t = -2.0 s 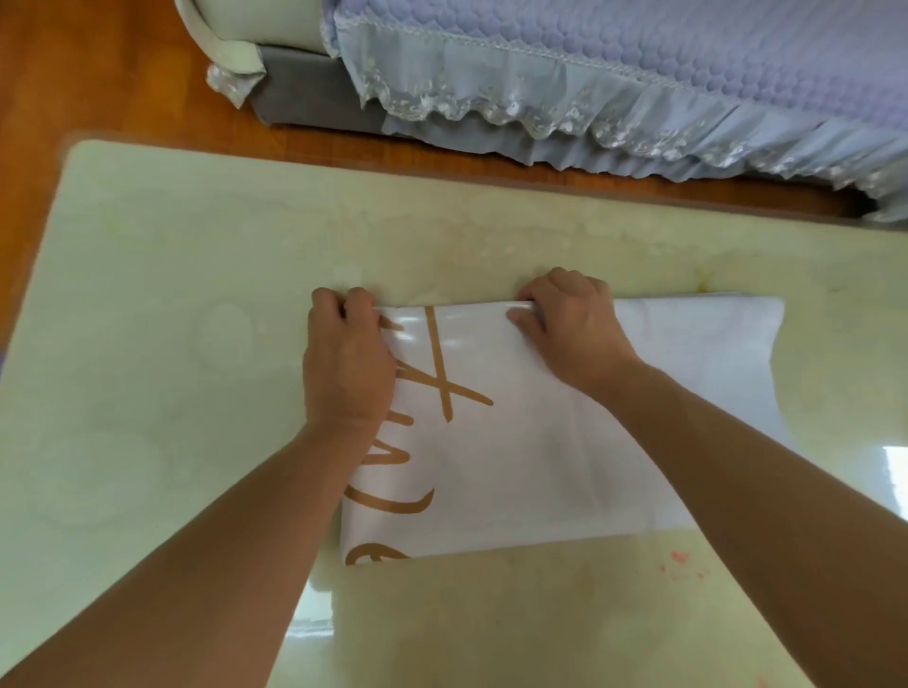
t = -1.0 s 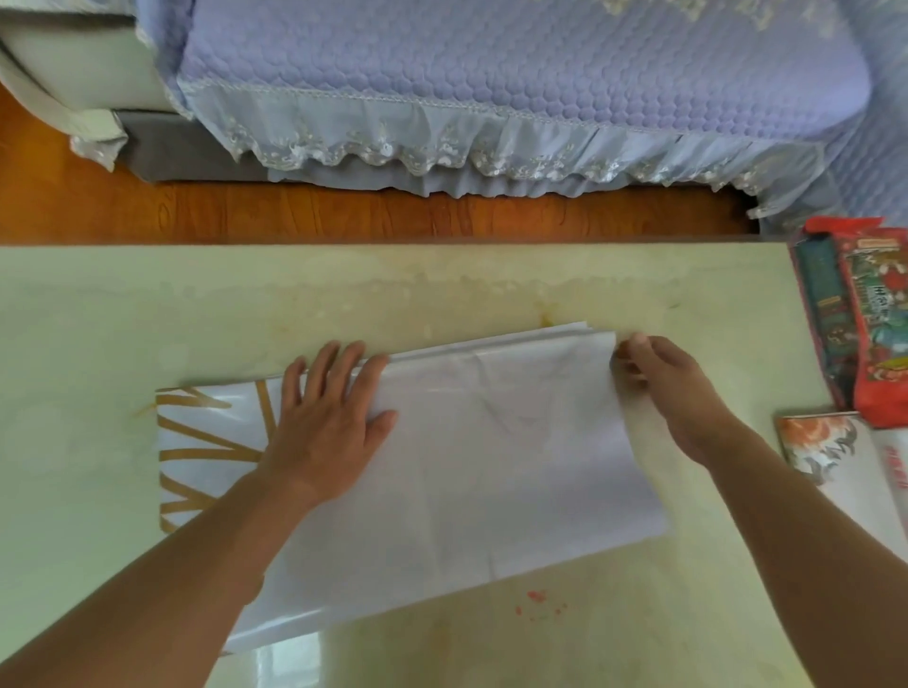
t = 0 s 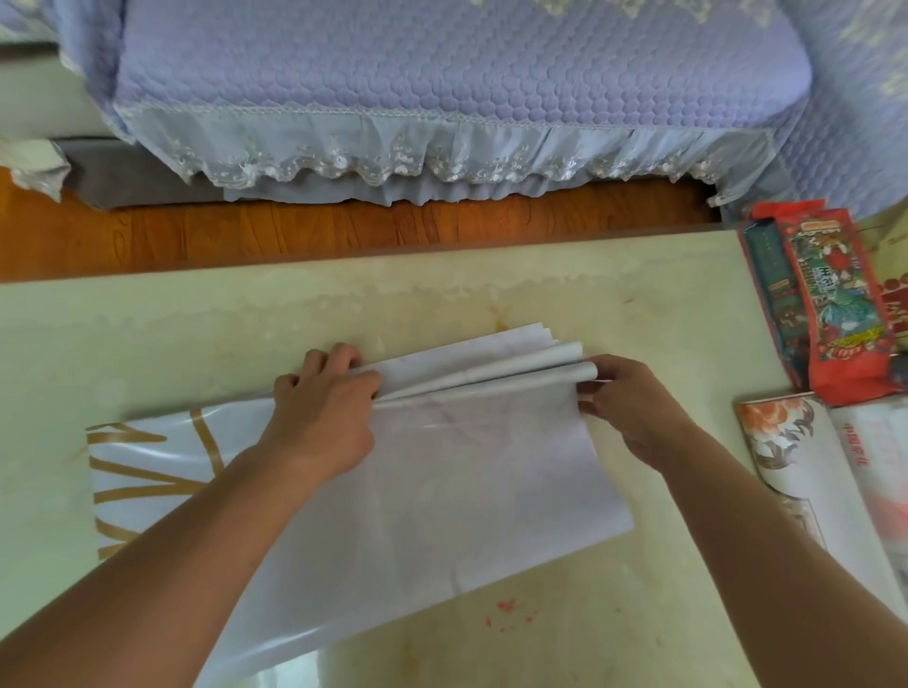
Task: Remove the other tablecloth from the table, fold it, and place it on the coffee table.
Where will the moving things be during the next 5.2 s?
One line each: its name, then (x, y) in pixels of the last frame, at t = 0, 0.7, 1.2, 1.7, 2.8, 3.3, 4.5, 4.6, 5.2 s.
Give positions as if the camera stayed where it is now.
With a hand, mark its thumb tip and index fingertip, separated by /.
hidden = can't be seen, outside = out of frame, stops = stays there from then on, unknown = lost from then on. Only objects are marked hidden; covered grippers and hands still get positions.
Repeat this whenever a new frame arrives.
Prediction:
left hand: (347, 411)/(371, 398) (327, 433)/(359, 441) (379, 403)/(358, 388) (395, 391)/(383, 382) (405, 376)/(437, 345) (419, 376)/(438, 354) (403, 371)/(381, 392) (404, 373)/(383, 400) (412, 383)/(402, 386)
right hand: (599, 403)/(564, 381) (574, 404)/(555, 372) (566, 384)/(570, 398) (566, 397)/(573, 397) (551, 394)/(576, 340) (573, 381)/(576, 398) (574, 394)/(568, 375) (569, 385)/(566, 366) (601, 383)/(605, 386)

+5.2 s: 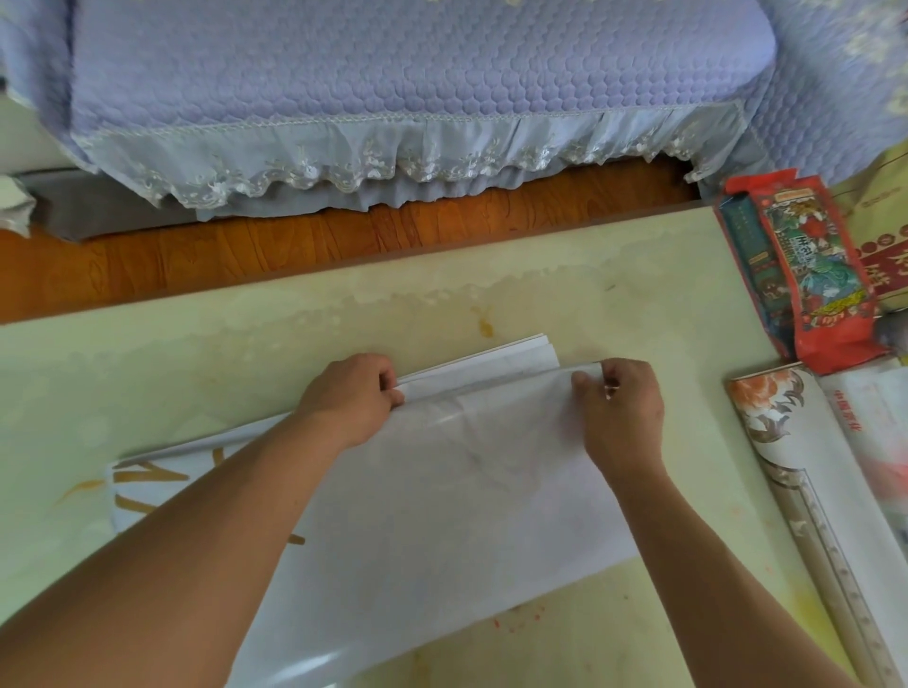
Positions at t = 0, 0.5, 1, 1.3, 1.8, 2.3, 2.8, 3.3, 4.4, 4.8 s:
white tablecloth with gold lettering: (383, 514) (379, 508) (377, 503) (377, 501) (381, 511) (380, 507) (390, 523) (381, 509) (358, 520) (353, 522)
left hand: (399, 391)/(389, 395) (394, 363)/(389, 396) (405, 371)/(389, 376) (399, 371)/(389, 381) (396, 395)/(393, 389) (379, 393)/(393, 382) (389, 433)/(379, 382) (279, 516)/(241, 457) (208, 539)/(166, 476) (235, 558)/(203, 492)
right hand: (589, 374)/(592, 377) (553, 346)/(551, 345) (546, 350)/(544, 345) (526, 349)/(514, 317) (447, 382)/(457, 366) (460, 364)/(460, 356) (450, 358)/(472, 313) (408, 376)/(427, 321) (395, 540)/(403, 483) (431, 518)/(448, 461)

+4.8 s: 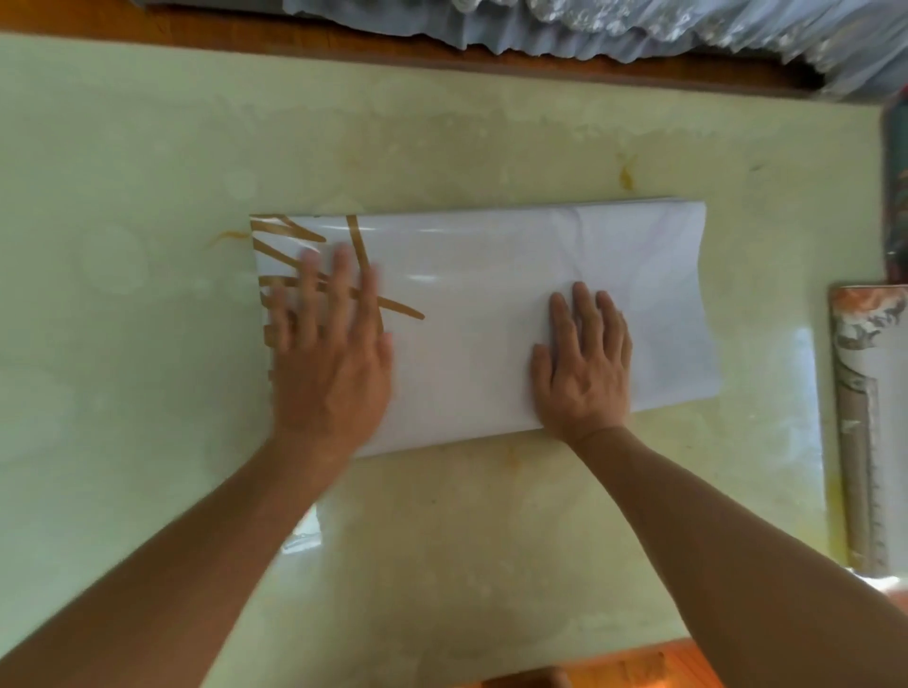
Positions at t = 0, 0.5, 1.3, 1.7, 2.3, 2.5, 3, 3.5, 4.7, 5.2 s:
white tablecloth with gold lettering: (482, 326) (498, 324) (504, 322) (499, 320) (505, 323) (513, 330) (394, 518) (367, 500) (373, 498) (340, 452)
left hand: (382, 328)/(362, 260) (471, 378)/(459, 314) (472, 377)/(462, 315) (478, 382)/(461, 324) (535, 391)/(531, 383) (529, 415)/(523, 396) (309, 581)/(311, 549) (275, 649)/(271, 588) (315, 632)/(349, 562) (265, 567)/(286, 598)
right hand: (544, 343)/(566, 298) (592, 342)/(607, 299) (498, 232)/(480, 215) (501, 226)/(533, 191) (512, 224)/(546, 190) (530, 235)/(549, 204) (505, 489)/(516, 426) (492, 512)/(451, 456) (506, 512)/(457, 463) (496, 510)/(470, 452)

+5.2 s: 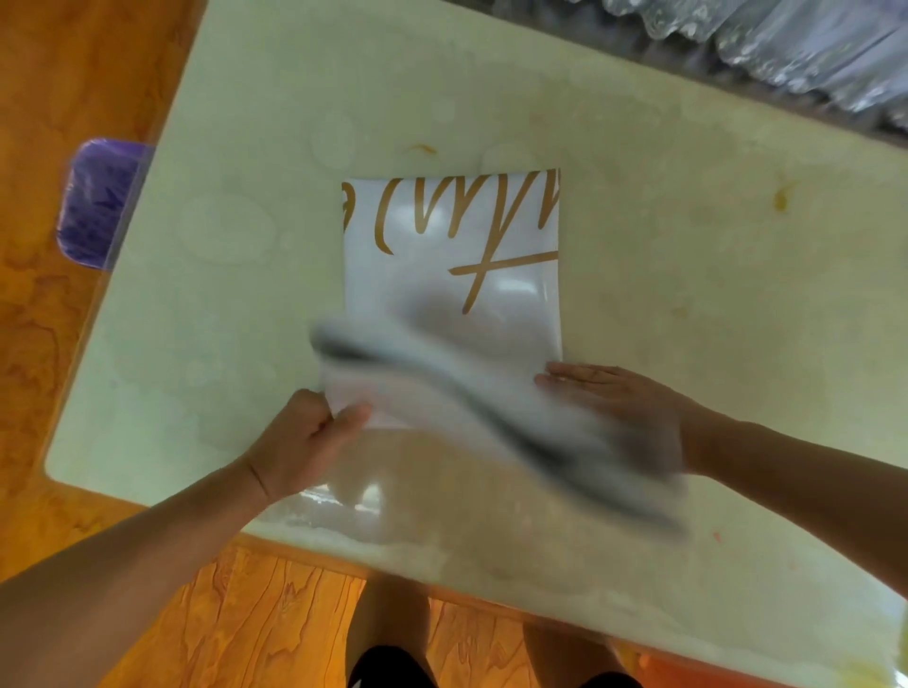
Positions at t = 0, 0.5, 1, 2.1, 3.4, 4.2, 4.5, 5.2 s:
white tablecloth with gold lettering: (454, 340) (454, 283) (445, 285) (462, 286) (467, 294) (460, 284) (461, 290) (468, 289)
left hand: (372, 401)/(376, 435) (350, 297)/(349, 332) (336, 199)/(356, 227) (344, 216)/(364, 165) (355, 214)/(353, 204) (355, 189)/(378, 185) (336, 185)/(350, 169) (429, 242)/(420, 185)
right hand: (567, 441)/(554, 391) (543, 315)/(554, 343) (528, 226)/(545, 205) (550, 203)/(536, 197) (570, 216)/(543, 212) (548, 188)/(530, 192) (539, 177)/(540, 204) (548, 177)/(564, 168)

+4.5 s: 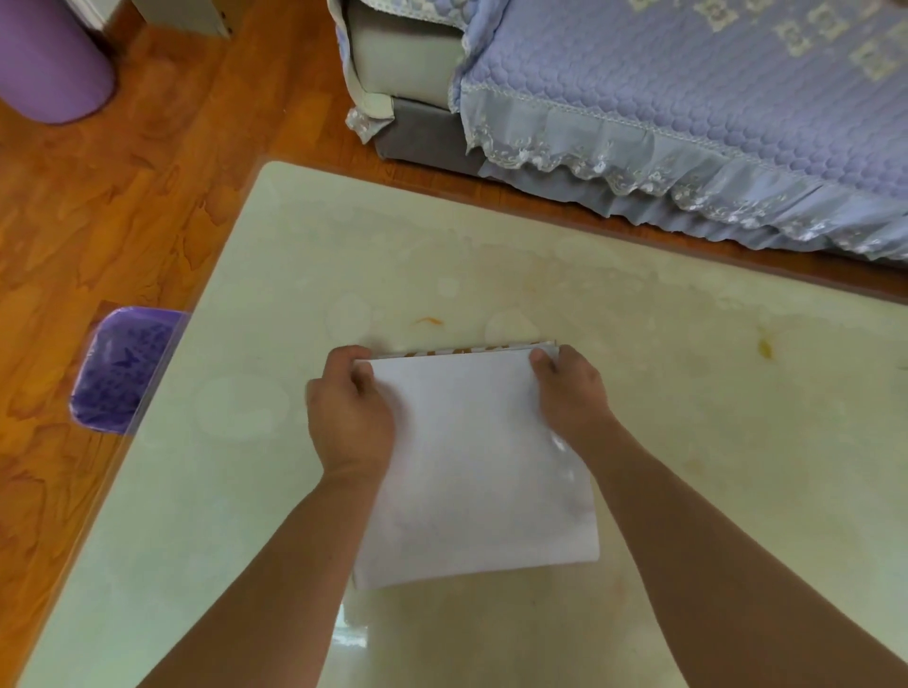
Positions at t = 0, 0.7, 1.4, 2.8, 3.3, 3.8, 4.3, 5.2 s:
white tablecloth with gold lettering: (475, 461) (481, 458) (466, 460) (473, 458) (473, 488) (762, 551) (646, 600) (672, 571)
left hand: (352, 371)/(365, 353) (440, 411)/(429, 357) (436, 416)/(425, 360) (401, 387)/(393, 346) (408, 436)/(388, 422) (616, 655)/(626, 645) outside/(558, 640) (584, 585)/(563, 552)
right hand: (541, 348)/(543, 367) (549, 347)/(562, 337) (488, 418)/(516, 362) (515, 373)/(512, 317) (542, 425)/(567, 413) outside/(906, 656) outside (779, 681)/(784, 607)

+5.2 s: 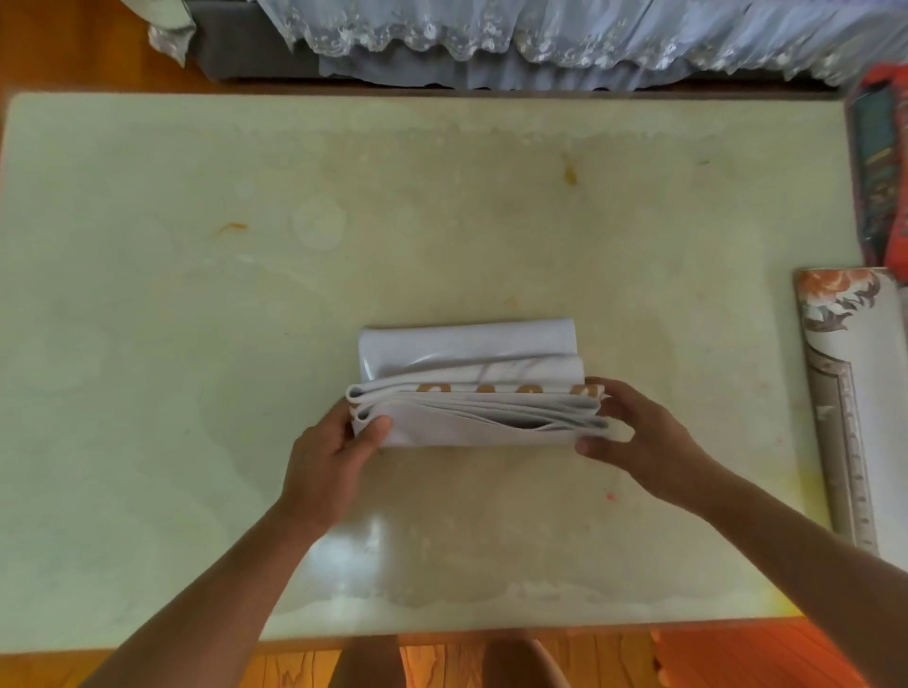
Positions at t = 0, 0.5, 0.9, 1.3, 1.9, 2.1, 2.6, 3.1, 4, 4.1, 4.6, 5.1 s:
white tablecloth with gold lettering: (475, 390) (471, 385) (474, 382) (466, 381) (473, 377) (471, 376) (471, 370) (467, 364) (482, 411) (508, 437) (720, 527) outside
left hand: (381, 417)/(383, 401) (393, 407)/(370, 381) (453, 410)/(411, 350) (450, 444)/(426, 402) (451, 344)/(415, 321) (447, 337)/(429, 317) (441, 340)/(424, 324) (439, 317)/(425, 307) (491, 376)/(442, 351) (520, 391)/(460, 366) (809, 501)/(750, 425) outside/(904, 423)
right hand: (576, 452)/(579, 395) (555, 389)/(579, 381) (557, 389)/(579, 377) (528, 458)/(520, 375) (506, 336)/(529, 324) (507, 332)/(503, 300) (503, 325)/(509, 331) (504, 307)/(515, 325) (533, 318)/(552, 365) (569, 338)/(595, 391) (831, 450)/(785, 492) outside

